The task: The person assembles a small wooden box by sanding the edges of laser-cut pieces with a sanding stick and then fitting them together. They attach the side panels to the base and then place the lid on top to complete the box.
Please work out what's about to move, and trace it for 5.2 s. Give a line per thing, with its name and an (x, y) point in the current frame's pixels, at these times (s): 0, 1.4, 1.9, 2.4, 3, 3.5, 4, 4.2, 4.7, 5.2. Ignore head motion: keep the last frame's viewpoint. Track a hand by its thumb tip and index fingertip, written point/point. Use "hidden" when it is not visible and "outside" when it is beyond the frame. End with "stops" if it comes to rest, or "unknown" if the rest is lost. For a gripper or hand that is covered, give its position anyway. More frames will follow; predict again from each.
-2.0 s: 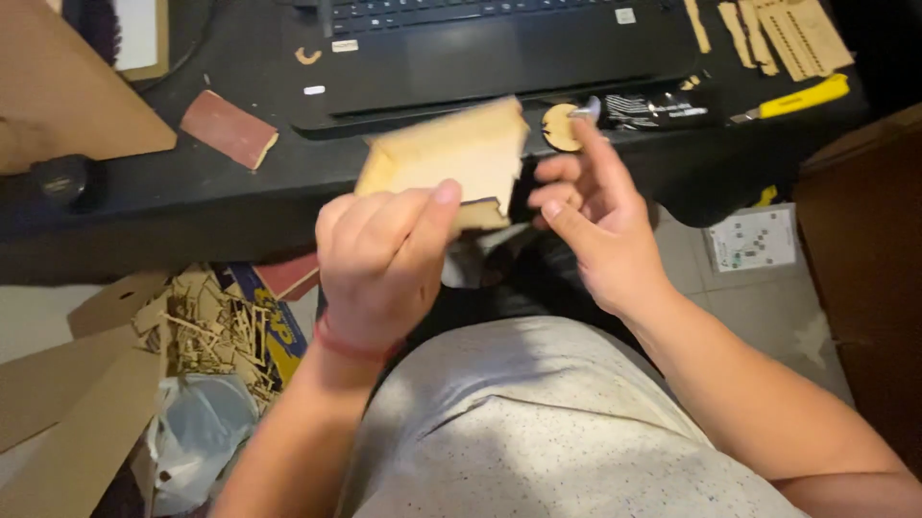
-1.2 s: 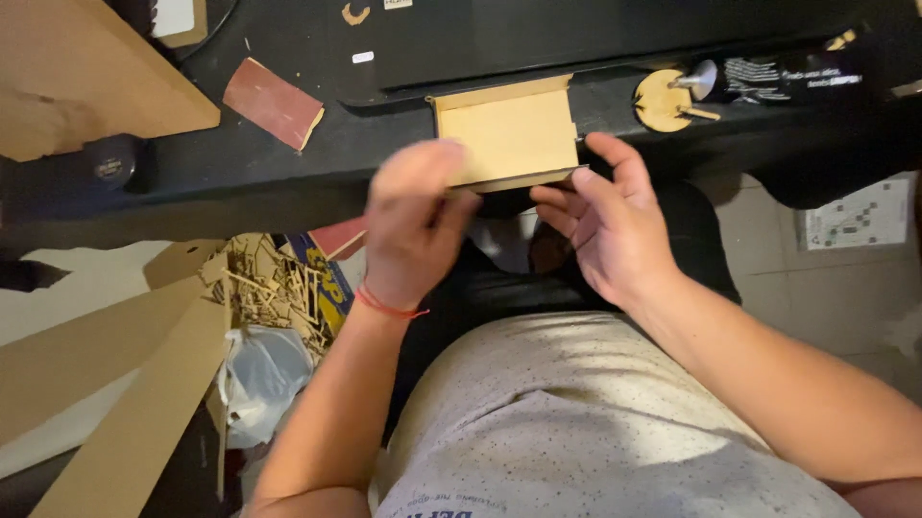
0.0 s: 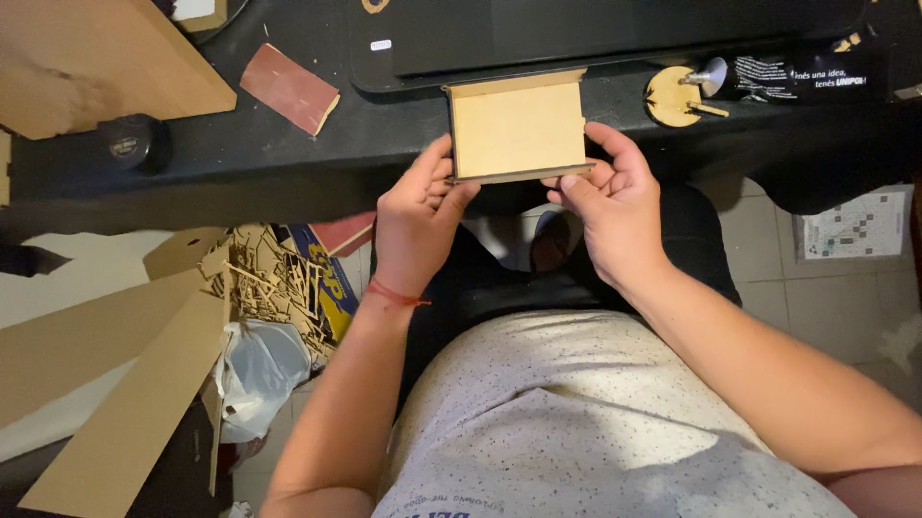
open wooden box: (517, 129) (536, 206) (598, 198) (559, 250) (551, 268) (563, 277) (607, 184) (567, 146) (501, 122) (503, 106)
left hand: (481, 180)/(451, 132) (562, 265)/(488, 133) (527, 305)/(408, 132) (541, 386)/(503, 158) (553, 342)/(524, 176) (494, 233)/(511, 188) (480, 214)/(520, 195) (489, 214)/(533, 203) (463, 177)/(450, 149) (463, 193)/(463, 197)
right hand: (566, 179)/(590, 130) (591, 221)/(529, 167) (618, 269)/(657, 145) (541, 303)/(579, 167) (539, 348)/(556, 198) (586, 382)/(529, 229) (675, 190)/(584, 147) (628, 145)/(568, 121) (534, 168)/(527, 167) (541, 195)/(523, 191)

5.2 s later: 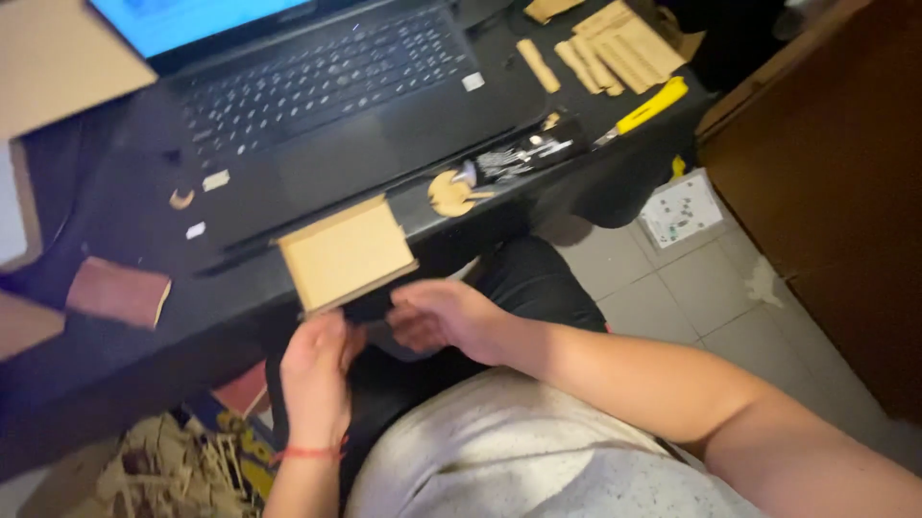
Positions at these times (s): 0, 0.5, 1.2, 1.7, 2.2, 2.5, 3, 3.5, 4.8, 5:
notched wooden side panel: (537, 66) (537, 66) (527, 50) (541, 29) (514, 150) (464, 250) (434, 329) (397, 312) (493, 264) (495, 262)
left hand: (338, 322)/(341, 325) (321, 363)/(336, 379) (347, 349)/(334, 384) (347, 354)/(336, 385) (387, 359)/(404, 342) (456, 317)/(434, 285) (408, 320)/(410, 303) (402, 318)/(414, 324) (480, 272)/(471, 276) (481, 273)/(472, 276)
right hand: (403, 299)/(390, 300) (600, 56)/(604, 51) (547, 73)/(545, 62) (556, 35)/(548, 35) (524, 166)/(525, 162) (463, 271)/(465, 261) (463, 366)/(469, 362) (484, 220)/(480, 211) (479, 207)/(475, 190) (482, 202)/(479, 198)

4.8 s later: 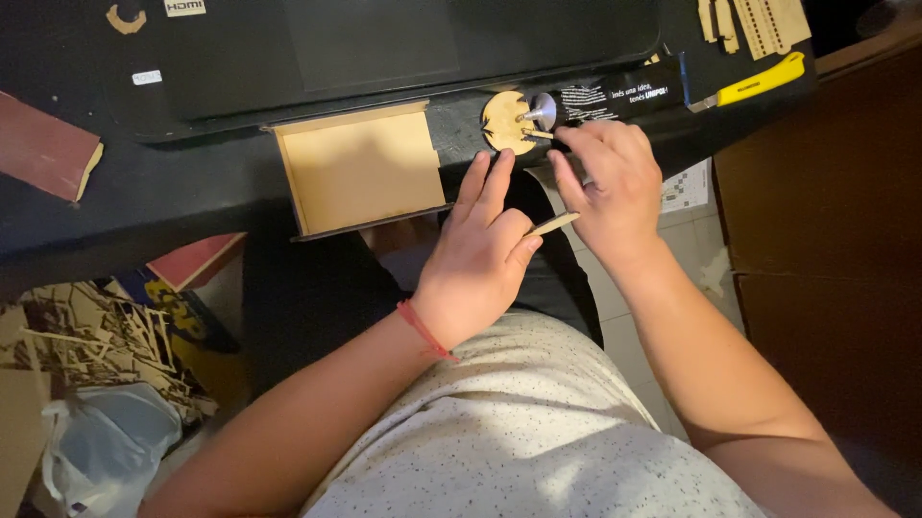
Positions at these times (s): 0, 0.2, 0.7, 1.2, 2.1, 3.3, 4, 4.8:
notched wooden side panel: (547, 227) (553, 226) (555, 230) (555, 229) (545, 236) (533, 246) (502, 211) (528, 251)
thin wooden applicator stick: (539, 134) (542, 141) (537, 135) (535, 136) (695, 114) (569, 226) (626, 217) (639, 230)
left hand: (537, 237)/(520, 234) (539, 238)/(523, 237) (543, 241)/(523, 241) (543, 241)/(522, 242) (536, 257)/(547, 274) (519, 283)/(534, 328) (485, 238)/(505, 265) (529, 278)/(506, 288)
right hand: (553, 152)/(558, 130) (561, 149)/(560, 142) (557, 147)/(553, 152) (558, 143)/(544, 158) (688, 137)/(702, 147) (588, 238)/(603, 252) (637, 243)/(636, 234) (643, 253)/(650, 253)

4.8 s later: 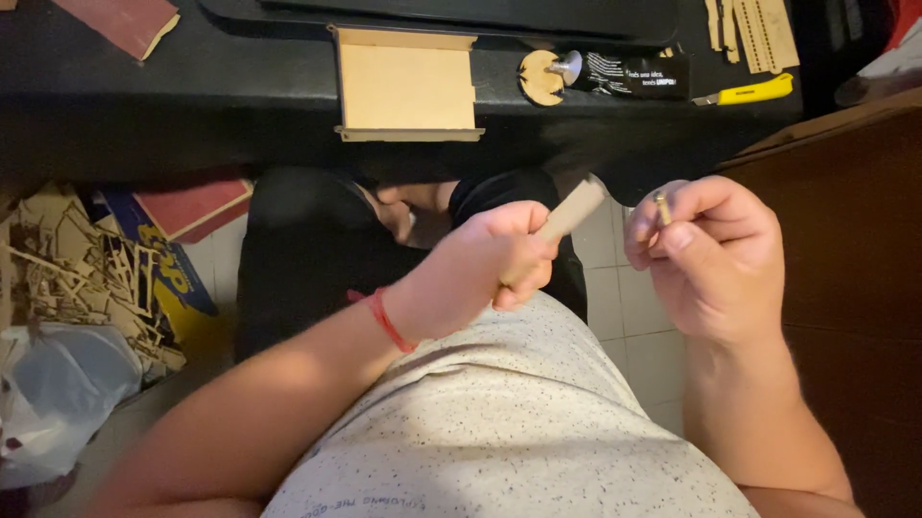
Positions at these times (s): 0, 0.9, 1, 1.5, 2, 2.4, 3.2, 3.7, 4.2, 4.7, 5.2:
notched wooden side panel: (559, 223) (558, 219) (558, 219) (564, 222) (564, 223) (559, 219) (561, 222) (565, 223) (569, 232) (571, 237) (573, 241)
thin wooden applicator stick: (663, 210) (568, 219) (569, 220) (591, 198) (578, 211) (621, 181) (606, 190) (611, 195) (623, 205) (629, 214) (635, 209)
left hand: (557, 248)/(535, 254) (547, 244)/(544, 260) (550, 245)/(549, 260) (556, 248)/(559, 257) (560, 252)/(561, 254) (554, 248)/(565, 244) (554, 251)/(564, 247) (555, 251)/(571, 252) (559, 261)/(571, 262) stops
right hand: (665, 229)/(669, 233) (585, 233)/(595, 249) (588, 232)/(598, 247) (607, 211)/(617, 229) (597, 228)/(604, 238) (634, 194)/(645, 210) (626, 206)/(635, 224) (635, 205)/(639, 227) (642, 209)/(650, 224) (663, 205)/(651, 214) (662, 195)/(656, 210)

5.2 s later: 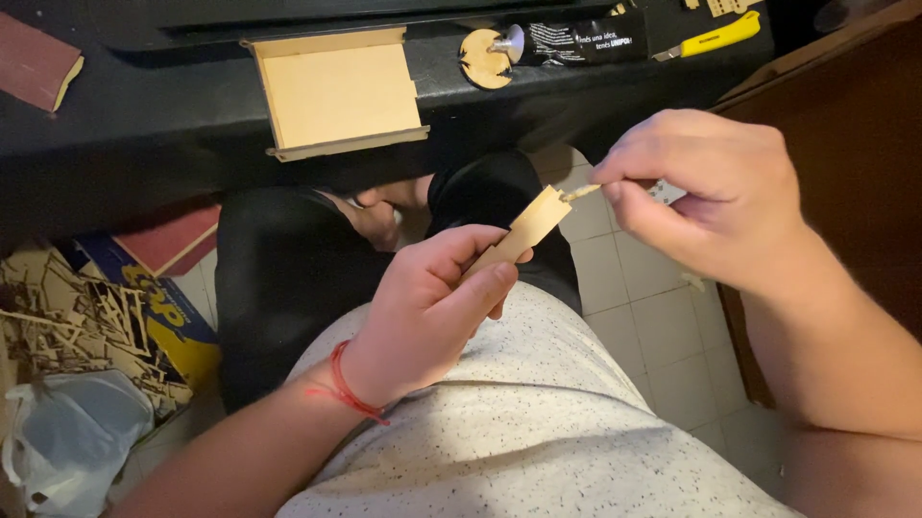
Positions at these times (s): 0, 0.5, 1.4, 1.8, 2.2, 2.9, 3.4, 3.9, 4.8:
notched wooden side panel: (521, 235) (522, 234) (474, 212) (478, 199) (469, 214) (518, 168) (521, 178) (520, 198) (533, 237)
thin wooden applicator stick: (581, 191) (589, 168) (647, 161) (570, 181) (530, 82) (508, 67) (524, 35) (574, 167) (550, 185)
left hand: (507, 266)/(529, 261) (510, 265)/(530, 263) (460, 215)/(448, 225) (452, 199)/(462, 212) (457, 201)/(463, 184) (507, 155)/(498, 169) (511, 169)/(503, 185) (503, 166)/(507, 202) (510, 191)/(517, 239)
right hand: (606, 173)/(601, 190) (614, 146)/(602, 160) (657, 165)/(651, 158) (588, 174)/(583, 171) (551, 94)/(553, 86) (522, 75)/(530, 92) (541, 49)/(540, 51) (582, 170)/(595, 160) (567, 180)/(576, 190)

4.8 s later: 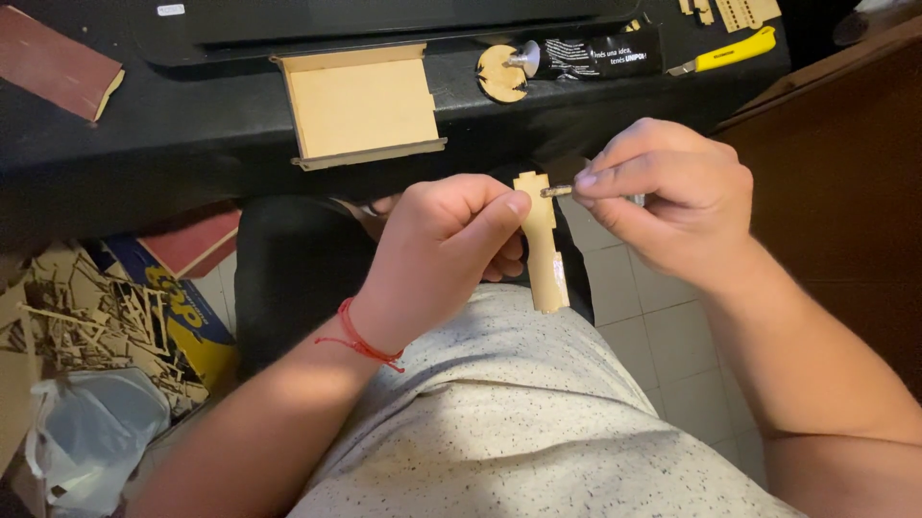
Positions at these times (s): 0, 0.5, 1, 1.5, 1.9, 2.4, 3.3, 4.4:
notched wooden side panel: (542, 242) (540, 247) (548, 260) (550, 258) (552, 262) (561, 270) (564, 289) (564, 305)
thin wooden applicator stick: (559, 191) (567, 232) (575, 194) (589, 249) (595, 241) (588, 252) (607, 225) (613, 234)
left hand: (520, 197)/(526, 243) (521, 205)/(521, 249) (533, 214)/(533, 259) (540, 222)/(523, 264) (539, 220)/(529, 266) (549, 226)/(532, 271) (557, 252)/(523, 285) (558, 262)/(530, 294)
right hand: (576, 187)/(585, 197) (596, 238)/(598, 242) (596, 198)/(601, 207) (610, 253)/(622, 257) (615, 244)/(625, 251) (607, 258)/(613, 259) (640, 214)/(644, 220) (641, 227)/(641, 223)

